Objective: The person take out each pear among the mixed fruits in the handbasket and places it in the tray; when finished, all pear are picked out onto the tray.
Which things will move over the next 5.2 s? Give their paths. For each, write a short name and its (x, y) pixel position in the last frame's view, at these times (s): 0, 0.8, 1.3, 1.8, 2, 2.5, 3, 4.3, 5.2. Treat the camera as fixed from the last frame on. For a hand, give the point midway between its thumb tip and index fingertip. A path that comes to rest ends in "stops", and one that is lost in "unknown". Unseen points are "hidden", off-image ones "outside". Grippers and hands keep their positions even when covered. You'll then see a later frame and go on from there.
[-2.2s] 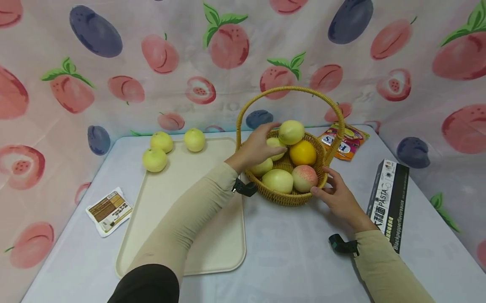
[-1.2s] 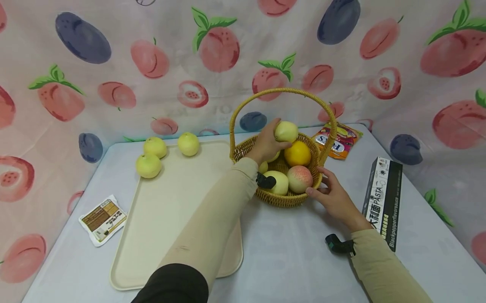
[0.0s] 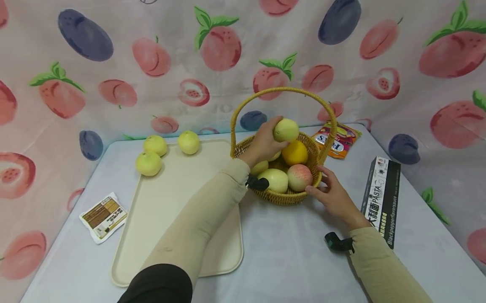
pale yellow pear: (286, 131) (268, 160) (237, 166) (210, 166) (205, 165) (192, 166) (187, 167) (188, 159) (188, 159)
left hand: (287, 130) (271, 157) (239, 164) (211, 164) (205, 163) (192, 164) (186, 164) (187, 155) (188, 154)

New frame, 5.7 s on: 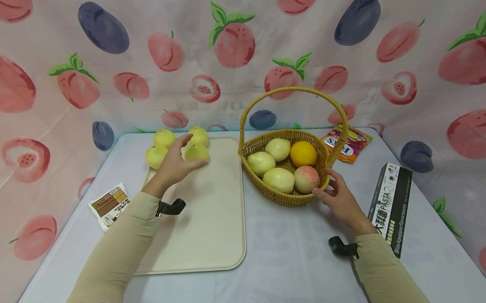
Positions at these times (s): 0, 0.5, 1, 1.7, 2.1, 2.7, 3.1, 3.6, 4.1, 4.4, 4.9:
large pale yellow pear: (279, 180) (279, 180) (279, 180) (279, 180) (281, 178) (282, 178) (283, 177) (284, 176) (285, 168) (283, 167) (268, 165)
left hand: (201, 147) (237, 161) (270, 168) (286, 173) (290, 175) (289, 177) (289, 178) (290, 175) (291, 165) (288, 160) (275, 160)

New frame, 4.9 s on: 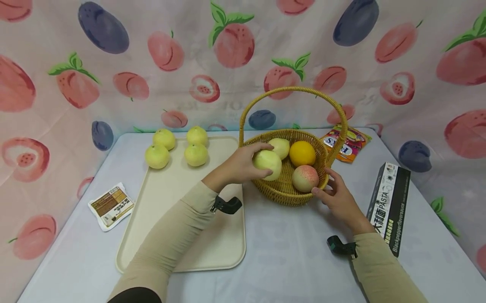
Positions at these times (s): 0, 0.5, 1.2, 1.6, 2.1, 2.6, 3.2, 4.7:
large pale yellow pear: (267, 165) (258, 166) (261, 166) (263, 167) (262, 168) (256, 167) (214, 170) (150, 184)
left hand: (274, 160) (266, 163) (269, 162) (271, 163) (268, 166) (260, 166) (217, 168) (154, 179)

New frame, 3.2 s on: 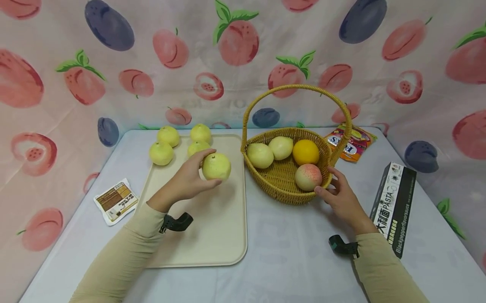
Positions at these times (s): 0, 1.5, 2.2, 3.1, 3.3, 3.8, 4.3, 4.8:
large pale yellow pear: (216, 167) (154, 180) (152, 178) (153, 174) stops
left hand: (220, 165) (158, 176) (155, 174) (155, 169) (155, 168) (156, 167) (155, 160) (190, 162)

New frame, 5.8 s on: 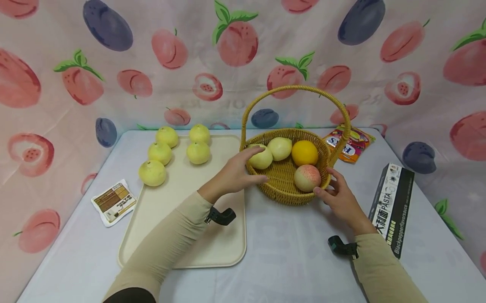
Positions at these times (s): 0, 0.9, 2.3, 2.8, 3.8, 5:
pale yellow pear: (260, 157) (261, 157) (271, 166) (273, 167) (278, 160) (223, 166)
left hand: (268, 163) (277, 145) (282, 156) (283, 162) (285, 157) (230, 164)

